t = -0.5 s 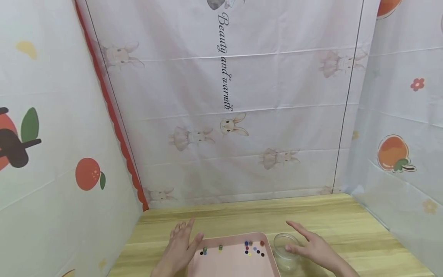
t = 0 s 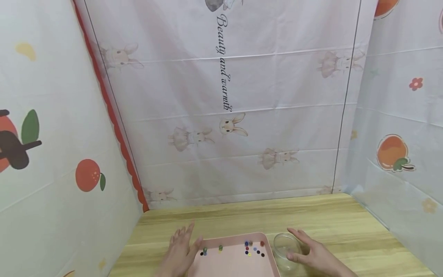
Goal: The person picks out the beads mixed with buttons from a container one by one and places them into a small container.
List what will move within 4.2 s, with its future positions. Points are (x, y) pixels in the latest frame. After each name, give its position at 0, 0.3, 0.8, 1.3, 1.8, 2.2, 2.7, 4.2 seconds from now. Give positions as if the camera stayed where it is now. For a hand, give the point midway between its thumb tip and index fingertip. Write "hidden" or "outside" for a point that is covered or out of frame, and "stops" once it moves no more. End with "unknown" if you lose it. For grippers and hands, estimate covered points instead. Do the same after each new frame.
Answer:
left hand: (196, 229) (196, 234) (200, 244) (204, 251) (205, 250) (204, 252) (202, 252) (256, 247)

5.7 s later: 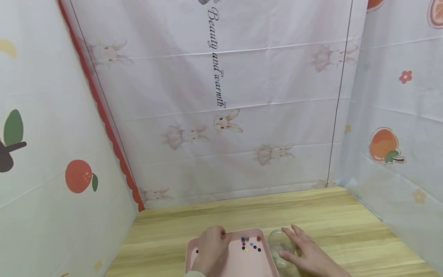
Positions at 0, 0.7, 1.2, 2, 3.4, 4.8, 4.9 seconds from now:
yellow-green glass bead: (217, 244) (217, 244) hidden hidden (269, 239) hidden hidden
left hand: (224, 236) (211, 247) (214, 246) (224, 234) (266, 239) (250, 231) (246, 231)

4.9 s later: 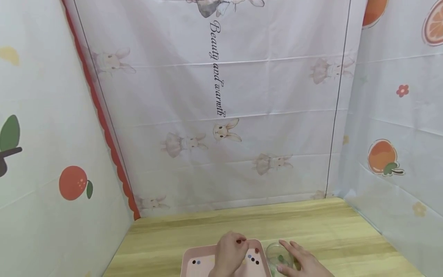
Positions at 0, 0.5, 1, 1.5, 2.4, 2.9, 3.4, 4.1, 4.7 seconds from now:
blue glass bead: (241, 250) (241, 250) (241, 250) (241, 250) (243, 251) (259, 245) (273, 249) (275, 250) (271, 262)
left hand: (245, 241) (234, 248) (236, 250) (239, 253) (241, 252) (257, 246) (271, 249) (273, 251) (253, 244)

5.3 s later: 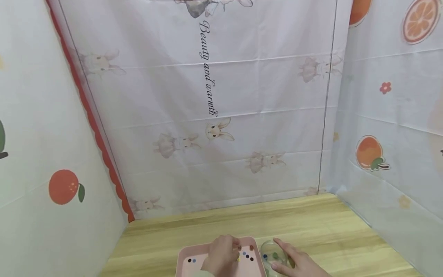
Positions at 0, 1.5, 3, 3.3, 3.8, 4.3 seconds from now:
amber glass bead: (239, 248) hidden (267, 243) (267, 244) (270, 247) hidden
left hand: (236, 250) (236, 252) (265, 243) (265, 244) (267, 248) (267, 248)

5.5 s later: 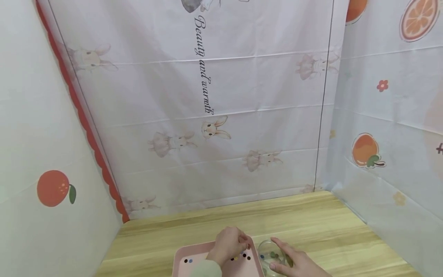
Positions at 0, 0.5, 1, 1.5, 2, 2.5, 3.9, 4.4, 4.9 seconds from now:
red glass bead: (248, 246) (248, 246) (248, 247) (249, 238) (250, 229) (257, 230) (259, 244) hidden hidden
left hand: (245, 242) (246, 245) (248, 247) (248, 245) (248, 230) (256, 230) (254, 245) (251, 273) outside

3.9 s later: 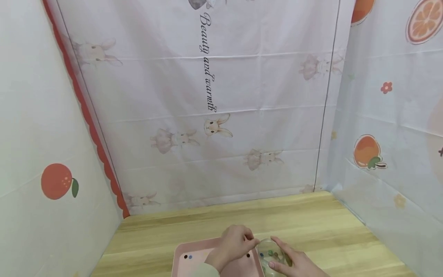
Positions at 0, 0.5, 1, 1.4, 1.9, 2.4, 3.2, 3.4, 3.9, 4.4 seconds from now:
red glass bead: (259, 242) hidden hidden hidden (278, 256) stops
clear glass bead: hidden hidden hidden hidden hidden hidden (260, 246) (262, 242) (266, 241) (268, 242)
left hand: (254, 243) (251, 271) outside outside outside outside (259, 247) (259, 243) (262, 241) (266, 243)

